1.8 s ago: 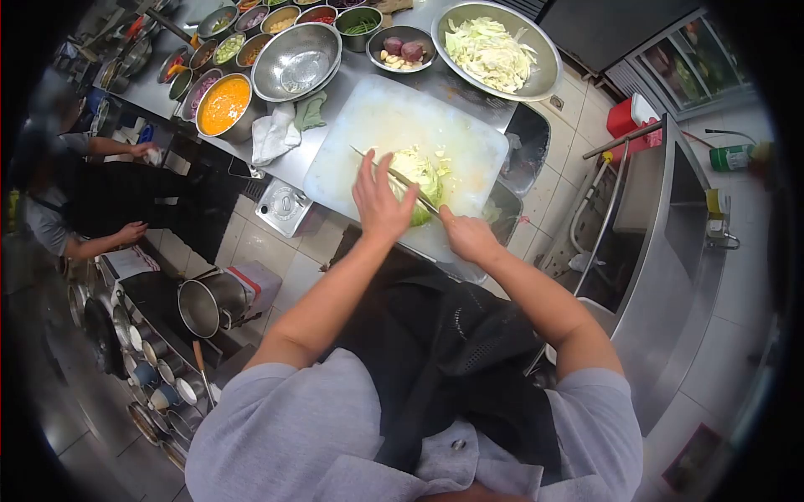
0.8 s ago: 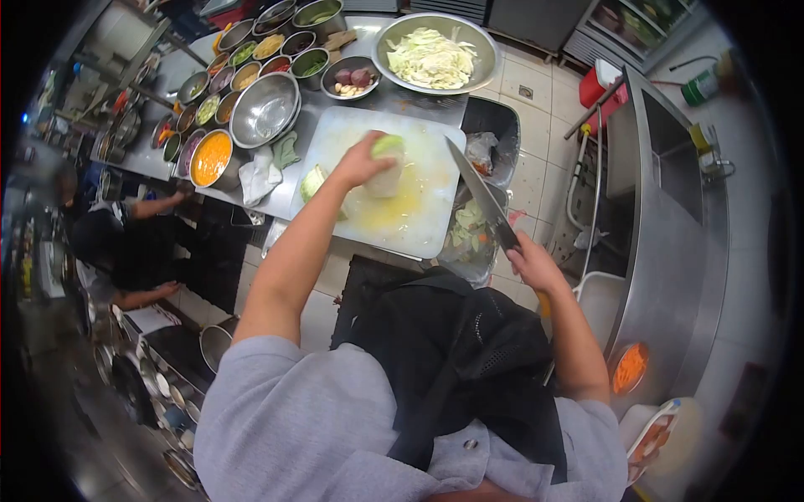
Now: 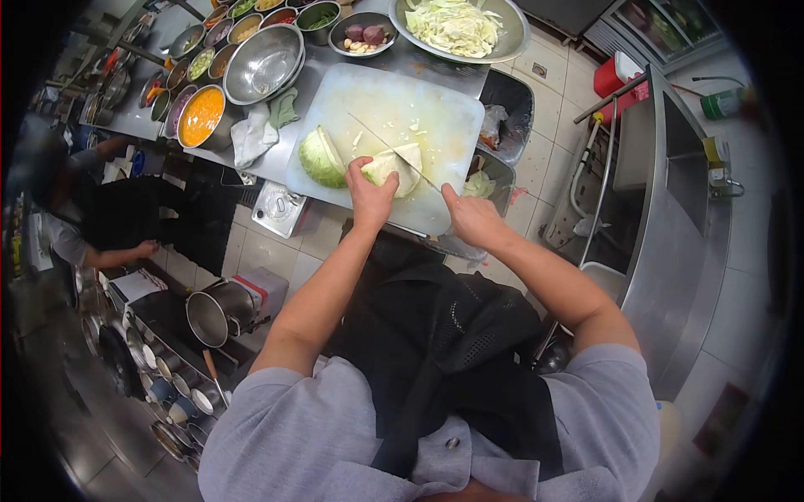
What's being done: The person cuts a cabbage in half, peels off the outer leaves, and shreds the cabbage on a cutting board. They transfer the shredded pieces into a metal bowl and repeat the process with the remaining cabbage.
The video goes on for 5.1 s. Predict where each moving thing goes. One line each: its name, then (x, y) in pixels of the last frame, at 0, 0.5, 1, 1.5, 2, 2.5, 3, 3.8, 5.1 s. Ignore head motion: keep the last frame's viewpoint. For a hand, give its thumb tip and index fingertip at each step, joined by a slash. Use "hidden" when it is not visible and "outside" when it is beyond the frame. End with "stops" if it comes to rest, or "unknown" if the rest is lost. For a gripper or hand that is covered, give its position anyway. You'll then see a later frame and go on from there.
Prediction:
large knife with yellow handle: (417, 172) (423, 128) (394, 106) stops
pale cabbage wedge: (391, 172) (355, 192) (345, 209) (372, 196) (413, 192) (396, 191) (380, 178) (407, 163) (429, 157)
cabbage core piece: (410, 156) (410, 156) (406, 150) (471, 176) hidden hidden hidden hidden hidden
outer cabbage leaves: hidden hidden hidden hidden hidden hidden hidden (327, 151) (418, 145)
left hand: (395, 170)/(367, 155) (349, 196)/(328, 171) (334, 215)/(318, 185) (356, 195)/(347, 164) (377, 186)/(389, 161) (363, 184)/(368, 163) (363, 175)/(358, 175) (308, 138)/(310, 135) (437, 165)/(428, 145)
right hand: (459, 209)/(452, 195) (459, 162)/(447, 143) (417, 137)/(415, 120) (472, 169)/(472, 130) (423, 199)/(424, 153) (404, 196)/(411, 154) (384, 192)/(390, 157) (423, 164)/(430, 137) (439, 178)/(443, 144)

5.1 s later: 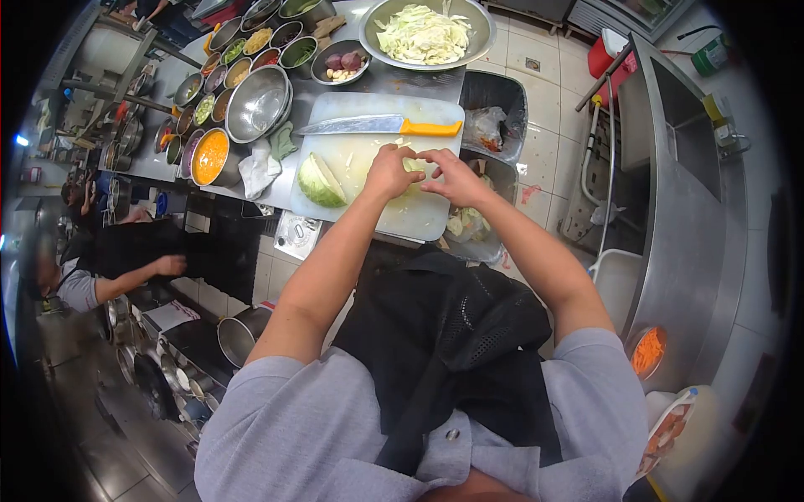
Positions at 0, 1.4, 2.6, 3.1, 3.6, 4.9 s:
pale cabbage wedge: (410, 166) (390, 165) (386, 172) (382, 155) (392, 158) (362, 141)
outer cabbage leaves: (397, 157) (474, 177) (467, 204) stops
left hand: (420, 173)/(410, 155) (404, 151)/(399, 127) (451, 171)/(449, 150) (382, 155)/(376, 138) (374, 156)/(384, 137) (338, 137)/(340, 114)
right hand: (422, 184)/(421, 152) (475, 174)/(473, 155) (459, 170)/(460, 152) (419, 164)/(417, 139) (402, 167)/(393, 118) (364, 131)/(360, 95)

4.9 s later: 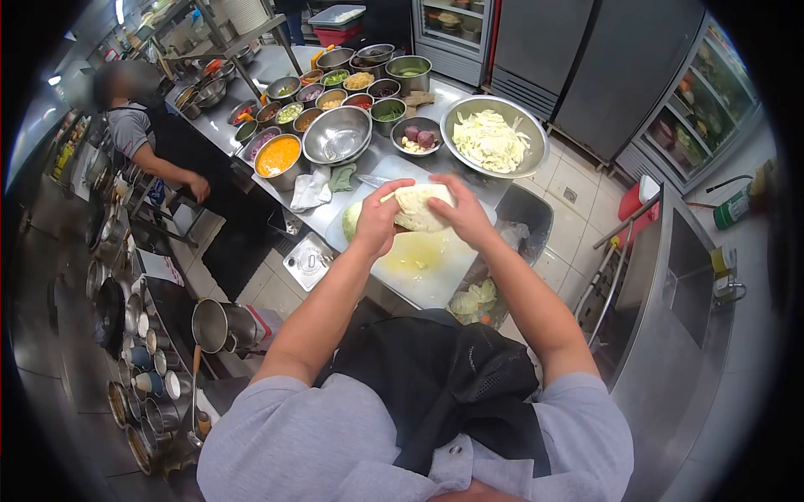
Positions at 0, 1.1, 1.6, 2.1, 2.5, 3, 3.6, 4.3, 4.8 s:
large knife with yellow handle: (383, 183) (383, 183) (412, 181) (430, 186) (453, 232) (493, 241) (477, 236) (470, 238) (472, 224)
pale cabbage wedge: (421, 207) (413, 275) (354, 182) (369, 186) stops
small white cabbage chunk: hidden (449, 244) (420, 236) (420, 236) (423, 239) (446, 234) (443, 244) (446, 239) (447, 236)
left hand: (404, 196)/(412, 180) (394, 268)/(401, 250) (340, 176)/(342, 163) (356, 182)/(358, 174) (428, 243)/(421, 227) (443, 233)/(448, 221) (440, 245)/(444, 237) (445, 238)/(447, 230) (445, 237)/(444, 229)
right hand: (425, 200)/(431, 172) (458, 221)/(451, 228) (429, 217)/(435, 218) (484, 233)/(488, 221) (481, 278)/(488, 274) (501, 281)/(503, 271) (503, 291)/(499, 277) (486, 284)/(488, 275) (495, 283)/(497, 274)

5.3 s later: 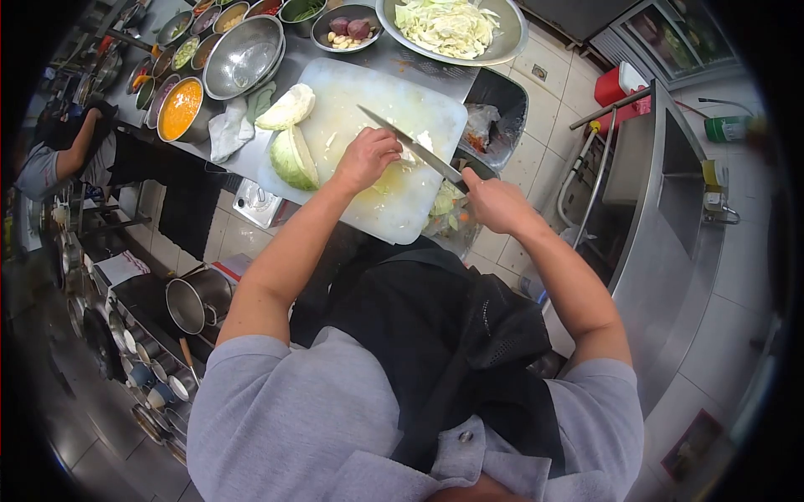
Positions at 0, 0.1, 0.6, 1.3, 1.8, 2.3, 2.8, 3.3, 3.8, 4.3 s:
large knife with yellow handle: (437, 163) (437, 163) (426, 169) (422, 170) (423, 166) (420, 166) (497, 211) (509, 213) (505, 224) (479, 200)
pale cabbage wedge: (286, 108) (286, 108) (286, 108) (286, 108) (286, 108) (286, 108) (286, 108) (289, 107) (290, 107) (326, 105)
small white cabbage chunk: (410, 149) (410, 149) (408, 146) (407, 146) (407, 146) (408, 146) (416, 149) (439, 4) hidden hidden
left hand: (396, 152)/(397, 146) (397, 154)/(398, 147) (391, 153)/(391, 147) (385, 152)/(385, 147) (383, 151)/(384, 147) (383, 158)/(383, 151) (415, 160)/(420, 142) outside (267, 101)/(251, 94) (333, 100)/(338, 88)
right hand: (478, 192)/(475, 179) (484, 194)/(480, 180) (461, 192)/(458, 179) (456, 190)/(455, 180) (462, 187)/(463, 175) (447, 185)/(449, 175) (500, 235)/(499, 225) (510, 242)/(510, 236) (507, 249)/(506, 241) (490, 230)/(487, 215)

